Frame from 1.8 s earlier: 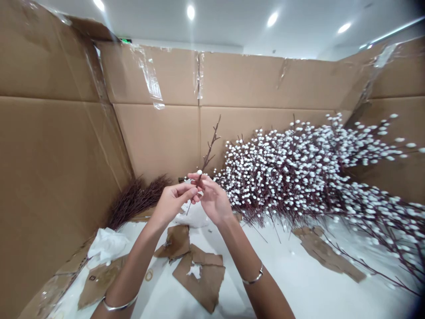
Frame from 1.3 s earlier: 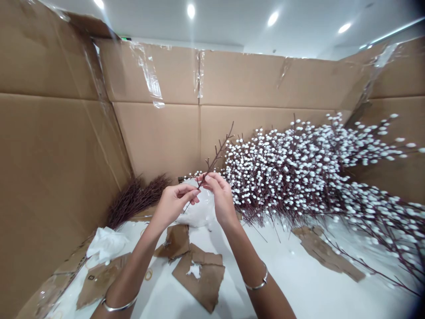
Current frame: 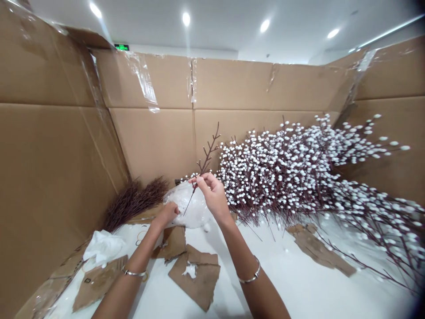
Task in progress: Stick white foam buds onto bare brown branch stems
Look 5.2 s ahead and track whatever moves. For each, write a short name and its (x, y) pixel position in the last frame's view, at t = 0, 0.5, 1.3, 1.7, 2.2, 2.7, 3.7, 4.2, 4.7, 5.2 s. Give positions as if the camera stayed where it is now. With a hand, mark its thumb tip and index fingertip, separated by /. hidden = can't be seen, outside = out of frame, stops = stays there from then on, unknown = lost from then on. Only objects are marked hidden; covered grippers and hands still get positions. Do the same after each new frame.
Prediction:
brown branch stem: (203, 170) (196, 169) (194, 168) (189, 170) (189, 170) (190, 169) (192, 171) (194, 168) (203, 170) (195, 168)
white foam bud: hidden (182, 181) (185, 181) (184, 181) (185, 181) (186, 181) (187, 181) (187, 181) (193, 176) hidden
left hand: (183, 210)/(181, 209) (181, 181)/(180, 177) (185, 182)/(183, 180) (183, 182)/(182, 179) (183, 183)/(184, 180) (182, 183)/(185, 181) (185, 183)/(187, 183) (185, 182)/(186, 179) (196, 192)/(192, 188) (191, 188)/(193, 192)
right hand: (198, 177)/(197, 183) (190, 182)/(191, 187) (191, 184)/(192, 189) (191, 185)/(191, 191) (191, 185)/(191, 191) (192, 184)/(191, 191) (192, 184)/(189, 191) (192, 182)/(191, 189) (198, 178)/(195, 183) (200, 178)/(194, 174)

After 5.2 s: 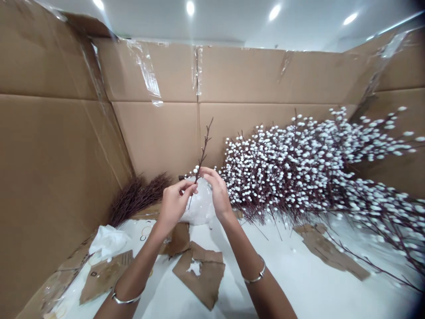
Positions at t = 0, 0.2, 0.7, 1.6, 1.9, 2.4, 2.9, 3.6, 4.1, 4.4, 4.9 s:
brown branch stem: (201, 164) (208, 167) (216, 168) (207, 173) (202, 177) (191, 181) (192, 180) (193, 181) stops
left hand: (196, 185)/(198, 189) (201, 188)/(202, 192) (196, 186)/(198, 190) (189, 207)/(188, 205) (187, 186)/(187, 188) (183, 174)/(182, 178) (182, 174)/(182, 178) (181, 174)/(182, 176) (183, 175)/(182, 176) (183, 177)/(183, 177) (184, 178)/(183, 178)
right hand: (206, 175)/(200, 170) (208, 171)/(204, 166) (212, 170)/(212, 173) (203, 174)/(205, 177) (197, 179)/(200, 182) (187, 184)/(189, 188) (187, 183)/(191, 187) (189, 185)/(193, 188) stops

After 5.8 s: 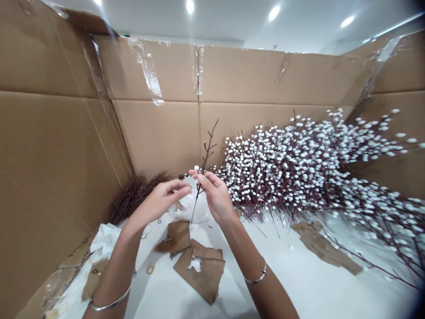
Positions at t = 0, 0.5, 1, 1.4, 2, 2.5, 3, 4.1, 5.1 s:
white foam bud: (197, 167) (207, 169) (216, 171) (216, 173) (209, 178) stops
left hand: (192, 187)/(195, 189) (198, 195)/(195, 203) (182, 192)/(181, 199) (184, 208)/(183, 206) (185, 191)/(184, 190) (187, 175)/(187, 174) (188, 177)/(187, 174) (190, 177)/(186, 175) (190, 176)/(190, 174)
right hand: (198, 176)/(196, 177) (203, 174)/(200, 169) (208, 171)/(206, 174) (205, 172)/(204, 176) (199, 176)/(198, 178) (195, 179)/(195, 181) (195, 179)/(197, 183) (198, 179)/(198, 181) (200, 176)/(199, 178)

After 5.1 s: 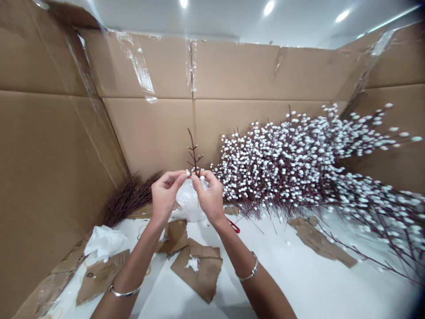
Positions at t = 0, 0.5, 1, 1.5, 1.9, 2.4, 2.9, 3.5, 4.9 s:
brown branch stem: (197, 172) (202, 167) (197, 171) (189, 183) (189, 186) (190, 187) (191, 186) stops
white foam bud: (187, 173) (192, 171) (187, 174) (181, 183) (180, 184) (181, 185) (182, 183) (182, 185) (178, 185)
left hand: (185, 175)/(185, 173) (180, 207)/(179, 204) (179, 203)/(178, 202) (180, 178)/(181, 175) (180, 180)/(181, 176) (180, 181)/(181, 178) (179, 181)/(182, 179) (178, 182)/(182, 181) (176, 177)/(178, 177)
right hand: (194, 175)/(194, 177) (198, 172)/(195, 175) (193, 175)/(192, 178) (184, 181)/(184, 185) (184, 183)/(185, 185) (185, 183)/(184, 187) (185, 183)/(184, 187) (184, 182)/(184, 185) (182, 182)/(181, 187)

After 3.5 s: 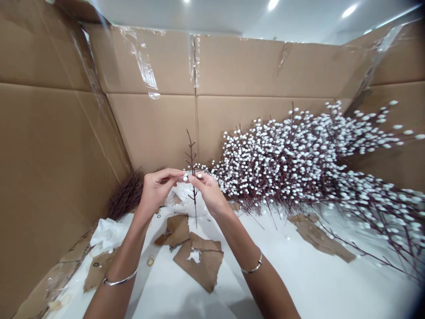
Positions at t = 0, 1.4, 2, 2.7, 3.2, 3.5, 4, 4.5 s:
brown branch stem: (193, 177) (192, 177) (193, 177) (197, 171) (194, 167) (200, 170) (207, 170) (203, 177)
white foam bud: (199, 175) (198, 174) (199, 175) (204, 170) (197, 162) hidden hidden hidden
white foam bud: (185, 179) (182, 178) (183, 180) (188, 172) (191, 166) hidden hidden hidden
white foam bud: (186, 174) (182, 173) (184, 175) (189, 167) (190, 161) hidden hidden hidden
left hand: (181, 176)/(185, 175) (179, 171)/(181, 171) (181, 174)/(183, 175) (178, 169)/(184, 169) (196, 194)/(195, 200) (198, 194)/(194, 200) (180, 196)/(180, 199) (186, 198)/(186, 194)
right hand: (187, 176)/(187, 179) (186, 175)/(184, 180) (186, 177)/(186, 181) (193, 171)/(192, 174) (200, 172)/(194, 165) (204, 165)/(201, 166) (213, 160)/(210, 164) (207, 163)/(205, 168)

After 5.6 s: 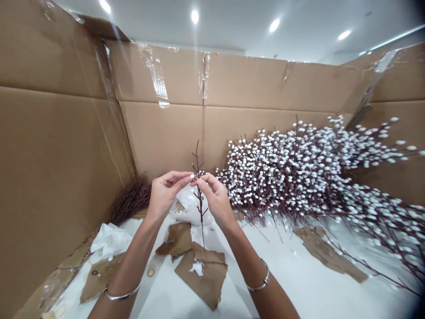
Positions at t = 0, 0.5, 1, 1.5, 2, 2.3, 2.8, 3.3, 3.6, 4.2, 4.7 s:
brown branch stem: (199, 191) (201, 193) (201, 193) (200, 192) (199, 191) (199, 191) (198, 190) (197, 190) (200, 188) (210, 188) (205, 186)
left hand: (193, 178)/(192, 175) (194, 179)/(192, 177) (192, 179)/(193, 177) (192, 180)/(193, 178) (192, 180)/(193, 179) (192, 181)/(193, 179) (192, 181)/(193, 180) (189, 178)/(191, 175) (193, 199)/(201, 200) (206, 201)/(203, 208) (182, 197)/(182, 203)
right hand: (199, 179)/(195, 185) (200, 179)/(196, 185) (200, 179)/(197, 185) (199, 180)/(197, 185) (198, 180)/(197, 186) (198, 181)/(196, 186) (198, 181)/(195, 186) (197, 180)/(194, 185) (203, 177)/(200, 180) (220, 170)/(209, 169) (216, 170)/(205, 173)

